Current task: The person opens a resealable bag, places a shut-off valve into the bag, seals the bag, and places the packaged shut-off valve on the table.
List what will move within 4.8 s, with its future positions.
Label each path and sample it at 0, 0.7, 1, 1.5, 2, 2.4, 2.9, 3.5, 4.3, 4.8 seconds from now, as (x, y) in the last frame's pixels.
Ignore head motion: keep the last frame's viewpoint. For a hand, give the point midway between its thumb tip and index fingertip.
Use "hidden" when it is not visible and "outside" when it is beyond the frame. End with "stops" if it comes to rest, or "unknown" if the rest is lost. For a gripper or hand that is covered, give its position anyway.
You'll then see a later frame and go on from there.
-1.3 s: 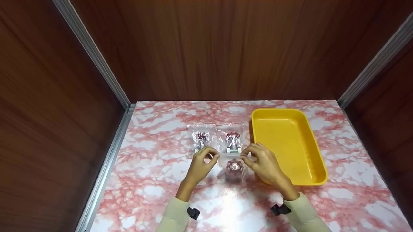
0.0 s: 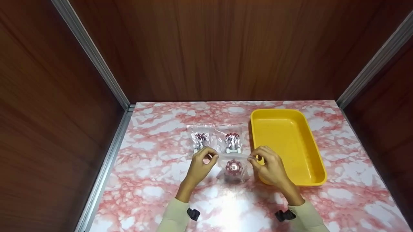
clear resealable bag containing a red-handled shut-off valve: (234, 169) (234, 168) (234, 168) (234, 169) (234, 169) (234, 169) (234, 169) (233, 168) (226, 168) (220, 161)
left hand: (222, 154) (222, 153) (221, 153) (221, 154) (221, 153) (226, 163) (231, 167) (231, 167) (224, 166) (216, 159)
right hand: (252, 156) (256, 157) (256, 156) (251, 158) (243, 166) (243, 166) (244, 167) (242, 167) (234, 166) (229, 160)

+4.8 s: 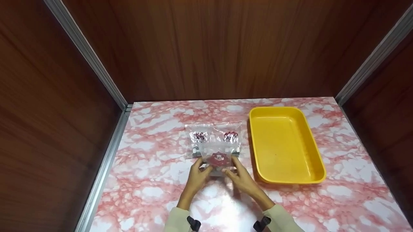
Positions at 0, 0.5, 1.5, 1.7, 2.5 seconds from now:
clear resealable bag containing a red-handled shut-off valve: (219, 160) (208, 155) (185, 146) (181, 146) (175, 144)
left hand: (215, 158) (205, 154) (183, 143) (179, 143) (174, 141)
right hand: (228, 160) (218, 159) (200, 150) (196, 150) (188, 149)

